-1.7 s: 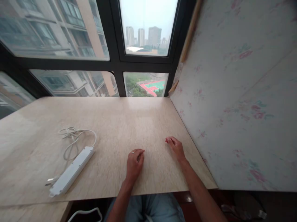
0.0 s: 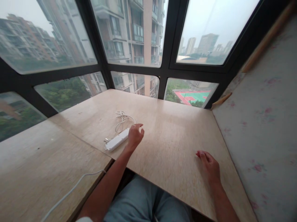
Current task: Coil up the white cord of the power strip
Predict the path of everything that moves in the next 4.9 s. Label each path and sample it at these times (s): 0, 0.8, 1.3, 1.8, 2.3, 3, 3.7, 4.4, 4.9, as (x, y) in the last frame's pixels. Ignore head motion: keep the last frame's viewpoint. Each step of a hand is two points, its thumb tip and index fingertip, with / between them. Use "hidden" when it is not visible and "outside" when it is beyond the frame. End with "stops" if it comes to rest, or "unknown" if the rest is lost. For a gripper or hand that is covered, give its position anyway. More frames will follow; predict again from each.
white power strip with cord: (118, 139) (145, 142) (187, 158) (193, 161) (195, 162) (191, 162) (196, 165) (185, 156) (191, 165)
left hand: (142, 129)/(143, 125) (154, 138)/(147, 137) (197, 152)/(187, 151) (196, 150)/(190, 152) (150, 139)/(151, 136) (143, 137)/(142, 140) (143, 129)/(144, 129) (146, 127)/(143, 128) (146, 129)/(146, 129)
right hand: (201, 152)/(198, 154) (200, 152)/(197, 153) (200, 151)/(196, 152) (199, 151)/(199, 148) (198, 152)/(199, 149) (200, 158)/(201, 156) (202, 170)/(205, 166) (183, 156)/(185, 149) (150, 129)/(150, 131)

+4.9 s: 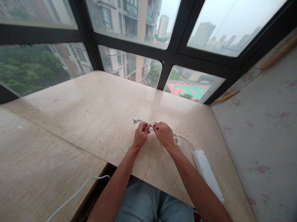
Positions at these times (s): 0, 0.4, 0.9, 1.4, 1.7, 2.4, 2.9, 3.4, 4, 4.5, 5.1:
white power strip with cord: (207, 173) (204, 169) (204, 162) (206, 173) (204, 164) (209, 169) (208, 170) (207, 173) (202, 176) (195, 162) (211, 170)
left hand: (149, 126)/(148, 126) (147, 125)/(146, 124) (146, 126)/(148, 123) (146, 126)/(147, 123) (147, 126)/(148, 123) (150, 126)/(149, 125) (145, 122)/(148, 127) (152, 131)/(150, 126) (155, 130)/(152, 126) (154, 129)/(151, 126) (154, 126)/(151, 125)
right hand: (154, 126)/(153, 128) (160, 132)/(160, 132) (164, 140)/(162, 142) (154, 133)/(155, 135) (156, 137)/(159, 140) (187, 131)/(185, 132) (173, 133)/(172, 133) (159, 148)/(157, 147) (170, 134)/(167, 133) (188, 127)/(188, 126) (190, 130)/(191, 133)

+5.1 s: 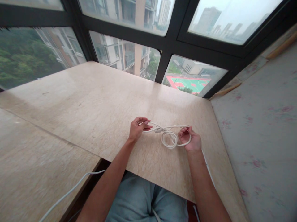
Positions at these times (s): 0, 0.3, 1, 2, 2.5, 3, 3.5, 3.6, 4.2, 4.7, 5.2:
white power strip with cord: (206, 165) (193, 159) (197, 169) (199, 174) (204, 170) (209, 175) (215, 178) (215, 180) (211, 181) stops
left hand: (149, 121)/(146, 120) (147, 121)/(145, 120) (149, 122)/(148, 121) (148, 120)/(146, 121) (140, 115)/(142, 116) (145, 125)/(141, 119) (163, 154)/(162, 152) (161, 152)/(159, 152) (148, 144)/(146, 139) stops
right hand: (187, 125)/(188, 128) (182, 127)/(181, 126) (164, 131)/(162, 134) (172, 123)/(170, 126) (224, 128)/(227, 128) (217, 168)/(214, 158) (203, 180)/(196, 176) (196, 181)/(190, 178) (177, 172)/(171, 173) (185, 172)/(180, 174) (178, 170)/(173, 163)

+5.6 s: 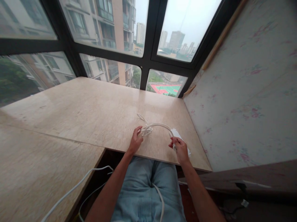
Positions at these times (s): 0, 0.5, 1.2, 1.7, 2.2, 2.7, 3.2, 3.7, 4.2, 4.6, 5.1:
white power strip with cord: (180, 139) (180, 141) (181, 142) (180, 143) (179, 142) (177, 146) stops
left hand: (142, 138)/(142, 127) (150, 138)/(148, 126) (157, 132)/(159, 120) (153, 130)/(152, 122) (151, 123)/(153, 116) (149, 116)/(145, 122) (146, 117)/(145, 117) (148, 123)/(147, 120) (149, 127)/(146, 126) (150, 126)/(148, 126) (149, 123)/(149, 123)
right hand: (173, 138)/(171, 139) (189, 147)/(193, 148) (198, 142)/(194, 139) (183, 131)/(185, 129) (180, 128)/(181, 126) (185, 127)/(186, 127) (182, 131)/(184, 129) (184, 132)/(186, 128) (187, 131)/(189, 129) (185, 130)/(187, 129) (184, 131)/(186, 129)

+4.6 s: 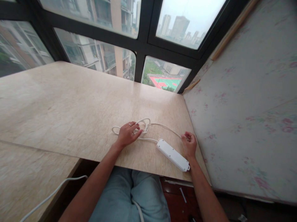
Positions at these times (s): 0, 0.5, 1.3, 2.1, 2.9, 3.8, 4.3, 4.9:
white power strip with cord: (173, 155) (173, 155) (174, 156) (167, 153) (164, 150) stops
left hand: (141, 130)/(139, 130) (140, 126)/(140, 125) (142, 125)/(138, 125) (147, 125)/(145, 126) (138, 132)/(139, 132) (141, 130)/(142, 126) (136, 137)/(133, 132) (131, 132)/(134, 135)
right hand: (183, 135)/(186, 133) (182, 135)/(184, 133) (181, 137)/(182, 134) (156, 126)/(154, 127) (150, 124)/(149, 128) stops

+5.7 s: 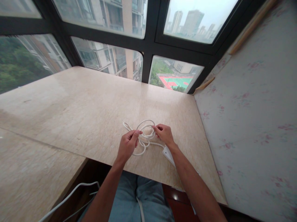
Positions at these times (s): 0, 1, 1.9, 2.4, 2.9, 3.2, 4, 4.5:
left hand: (139, 130)/(143, 133) (134, 138)/(138, 135) (119, 139)/(123, 138) (109, 134)/(109, 134) (113, 129)/(112, 128) (116, 135)/(114, 133) (136, 147)/(141, 144) (138, 135)/(141, 133)
right hand: (154, 126)/(154, 132) (155, 124)/(158, 131) (161, 120)/(162, 127) (175, 118)/(175, 124) (172, 118)/(173, 124) (168, 118)/(168, 123) (161, 122)/(163, 123) (162, 130)/(161, 122)

